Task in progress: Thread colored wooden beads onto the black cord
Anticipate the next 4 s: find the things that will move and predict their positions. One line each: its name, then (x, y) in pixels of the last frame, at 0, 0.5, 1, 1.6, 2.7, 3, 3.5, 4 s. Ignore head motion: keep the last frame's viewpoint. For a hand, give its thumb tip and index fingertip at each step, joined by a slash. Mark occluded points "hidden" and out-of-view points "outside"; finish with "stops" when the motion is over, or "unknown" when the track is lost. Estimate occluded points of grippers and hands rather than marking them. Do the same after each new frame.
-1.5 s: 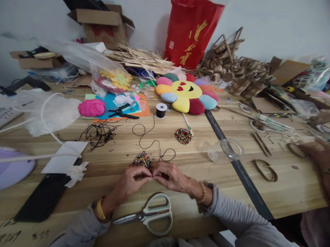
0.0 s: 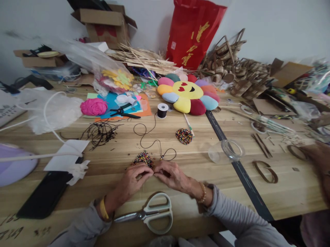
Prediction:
right hand: (155, 175)/(155, 175) (158, 167)/(158, 170) (158, 169)/(158, 172) (157, 172)/(157, 175) stops

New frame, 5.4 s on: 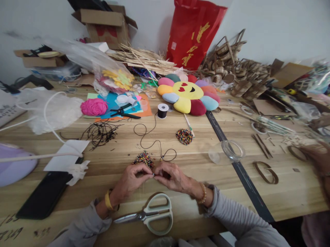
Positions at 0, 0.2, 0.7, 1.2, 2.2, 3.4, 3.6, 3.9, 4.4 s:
left hand: (152, 174)/(151, 178) (153, 174)/(152, 178) (153, 172)/(151, 177) (150, 170)/(151, 173) (151, 166)/(152, 169) (152, 171)/(153, 171) (152, 172)/(154, 173) (152, 172)/(153, 173) (153, 172)/(151, 175)
right hand: (154, 178)/(156, 177) (154, 178)/(155, 177) (154, 178)/(156, 177) (157, 170)/(157, 174) (158, 168)/(158, 172) (157, 172)/(157, 175) stops

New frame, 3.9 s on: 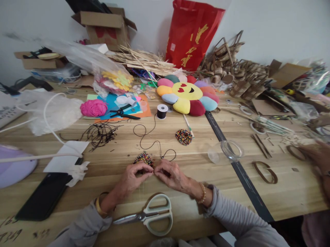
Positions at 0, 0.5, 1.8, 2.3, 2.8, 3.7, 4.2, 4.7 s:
left hand: (152, 173)/(152, 173) (153, 173)/(151, 175) (152, 172)/(151, 177) (151, 171)/(150, 176) (150, 171)/(149, 176) (145, 176)/(146, 179) (146, 174)/(148, 177) (146, 173)/(147, 177)
right hand: (156, 173)/(156, 176) (155, 174)/(155, 176) (155, 175)/(154, 177) (155, 175)/(154, 177) (155, 175)/(154, 176) (156, 173)/(156, 175) (156, 172)/(156, 175) (159, 162)/(160, 163)

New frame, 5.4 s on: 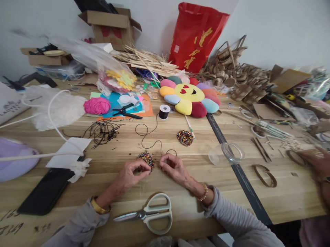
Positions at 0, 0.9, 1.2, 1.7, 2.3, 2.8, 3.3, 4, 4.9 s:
right hand: (160, 163)/(161, 166) (157, 173)/(156, 175) (157, 173)/(156, 176) stops

